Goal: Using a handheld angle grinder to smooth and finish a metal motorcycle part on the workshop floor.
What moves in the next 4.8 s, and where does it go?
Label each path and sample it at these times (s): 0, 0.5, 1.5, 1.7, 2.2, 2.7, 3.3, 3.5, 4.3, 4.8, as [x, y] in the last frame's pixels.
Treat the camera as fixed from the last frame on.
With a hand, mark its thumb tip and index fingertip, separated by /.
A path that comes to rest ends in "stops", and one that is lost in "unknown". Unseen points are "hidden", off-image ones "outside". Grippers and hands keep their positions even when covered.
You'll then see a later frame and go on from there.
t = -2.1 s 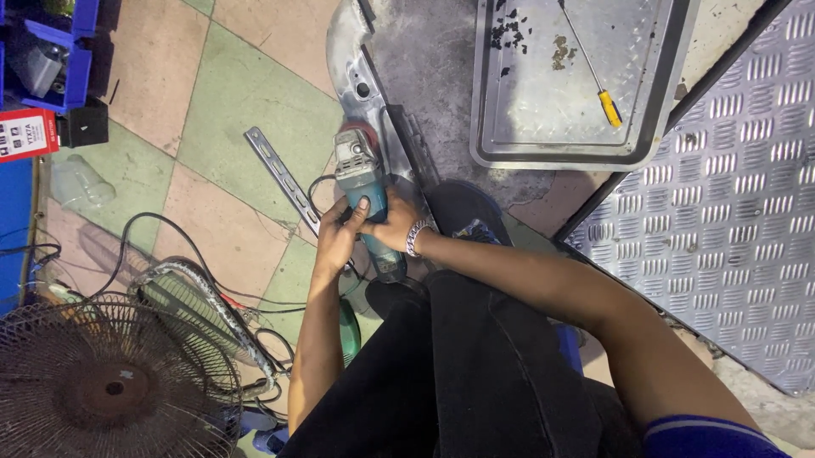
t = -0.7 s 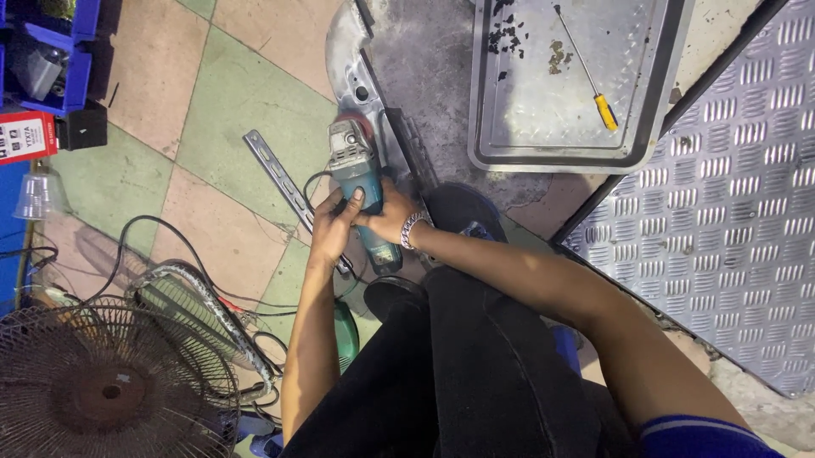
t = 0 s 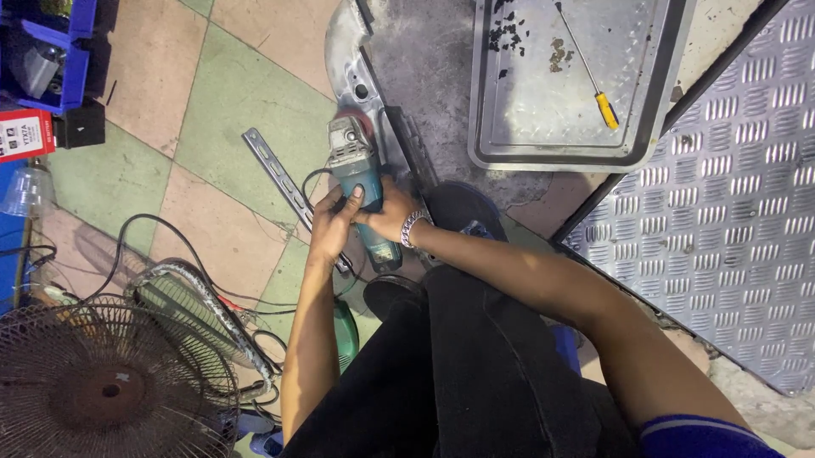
left hand: [360, 188]/[361, 189] [361, 188]/[363, 191] [362, 185]/[362, 193] [361, 187]/[362, 191] [362, 189]/[361, 188] [354, 179]/[350, 178] [353, 174]/[345, 174] [354, 173]/[342, 174] [357, 174]/[350, 173] [354, 175]/[356, 178]
right hand: [351, 212]/[374, 192] [352, 211]/[374, 192] [352, 208]/[375, 193] [352, 211]/[374, 193] [353, 215]/[377, 196] [346, 206]/[370, 188] [346, 203]/[370, 183] [347, 203]/[371, 183] [345, 197]/[369, 183] [344, 190]/[370, 182]

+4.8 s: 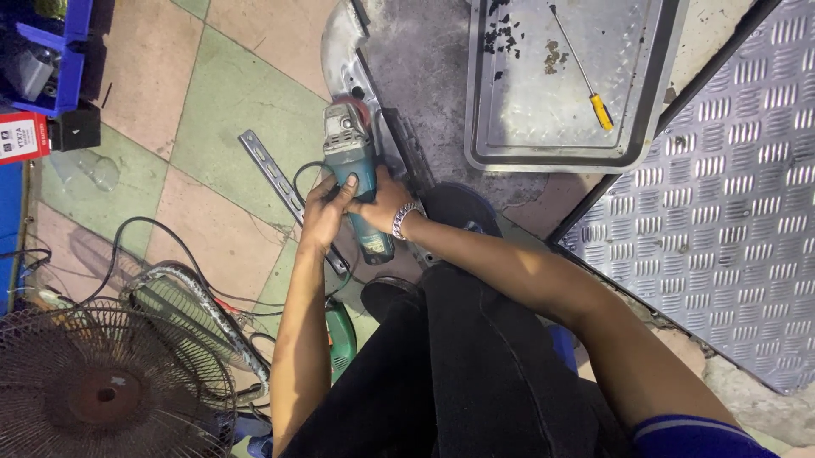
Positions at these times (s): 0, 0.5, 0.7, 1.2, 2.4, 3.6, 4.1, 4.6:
teal angle grinder: [353, 172] [354, 170] [354, 170] [356, 176] [363, 196] [369, 220] [368, 232] [367, 238]
left hand: [352, 175]/[354, 179] [352, 175]/[352, 180] [355, 173]/[355, 178] [359, 181]/[358, 181] [360, 200]/[368, 205] [368, 223]/[368, 218] [371, 240]/[365, 233] [365, 246]/[362, 239]
right hand: [342, 190]/[368, 183] [344, 194]/[369, 185] [345, 195]/[370, 185] [346, 206]/[371, 188] [355, 228]/[380, 209] [364, 249]/[387, 226] [360, 259]/[386, 241] [355, 270]/[376, 245]

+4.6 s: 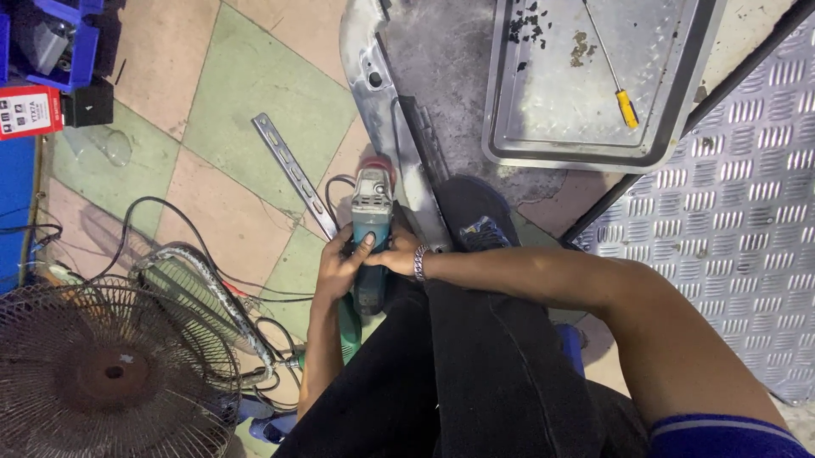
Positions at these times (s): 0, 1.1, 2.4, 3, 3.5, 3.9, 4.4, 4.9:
teal angle grinder: [372, 225] [421, 137] [523, 49] [485, 115] [539, 81] [548, 160] [630, 170] [662, 184]
long silver metal motorcycle part: [388, 118] [388, 118] [359, 91] [413, 30] [436, 19] stops
black power cord with green tape: [329, 186] [329, 186] [329, 186] [329, 186] [396, 198] [435, 205] [460, 211] [432, 316]
left hand: [370, 233]/[367, 226] [417, 154]/[416, 141] [293, 124]/[300, 112] [375, 90]/[366, 85] [394, 242]/[410, 249] [421, 216]/[412, 210] [441, 225]/[431, 220] [380, 327]/[386, 325]
right hand: [358, 257]/[380, 233] [417, 169]/[442, 140] [523, 106]/[522, 73] [476, 179]/[481, 129] [520, 136]/[537, 88] [535, 216]/[542, 167] [605, 229]/[614, 173] [624, 243]/[640, 188]

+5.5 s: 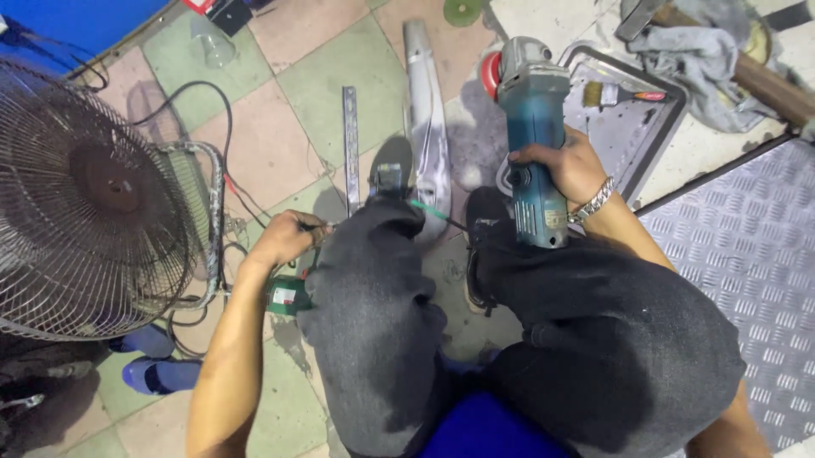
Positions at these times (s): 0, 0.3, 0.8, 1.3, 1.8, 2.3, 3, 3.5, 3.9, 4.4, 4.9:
teal angle grinder: [535, 132] [527, 100] [527, 168] [564, 131] [517, 129] [525, 180] [495, 178] [449, 202] [449, 189] [449, 183] [443, 176]
long silver metal motorcycle part: [428, 130] [428, 130] [428, 130] [410, 154] [417, 153] [375, 122] stops
black power cord with green tape: [410, 201] [432, 170] [408, 111] [408, 111] [408, 111] [434, 161] [476, 234] [359, 222] stops
left hand: [326, 232]/[327, 233] [344, 197]/[337, 191] [420, 248]/[421, 232] [418, 213]/[420, 204] [406, 178]/[406, 170] [431, 209]/[430, 192] [494, 280]/[486, 284] [445, 200]/[448, 211] [461, 193]/[450, 196] [457, 184]/[449, 192] [448, 174]/[446, 185]
right hand: [511, 158]/[523, 145] [500, 130]/[518, 109] [522, 200]/[531, 177] [557, 158]/[566, 148] [493, 159]/[512, 141] [508, 208]/[523, 190] [480, 204]/[492, 190] [446, 226]/[460, 210] [443, 208]/[455, 196] [445, 201]/[460, 191] [436, 193]/[454, 183]

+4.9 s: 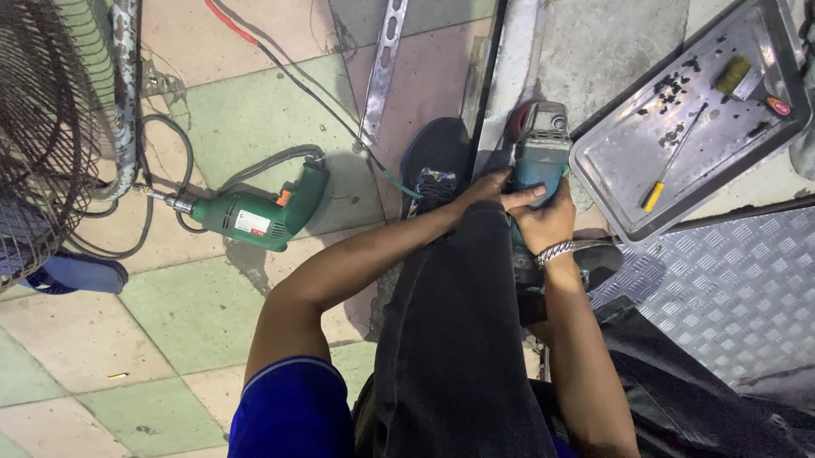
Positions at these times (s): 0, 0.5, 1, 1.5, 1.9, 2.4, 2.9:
teal angle grinder: [540, 170] [542, 164] [547, 160] [552, 158] [553, 155] [549, 150] [583, 179]
left hand: [558, 193]/[531, 173] [559, 185]/[533, 166] [563, 180]/[546, 167] [567, 179]/[549, 174] [566, 176]/[550, 171] [561, 172]/[548, 163] [186, 33]/outside
right hand: [519, 190]/[546, 183] [519, 185]/[544, 178] [522, 184]/[549, 176] [522, 181]/[555, 173] [525, 176]/[555, 168] [522, 174]/[554, 162] [553, 202]/[585, 181]

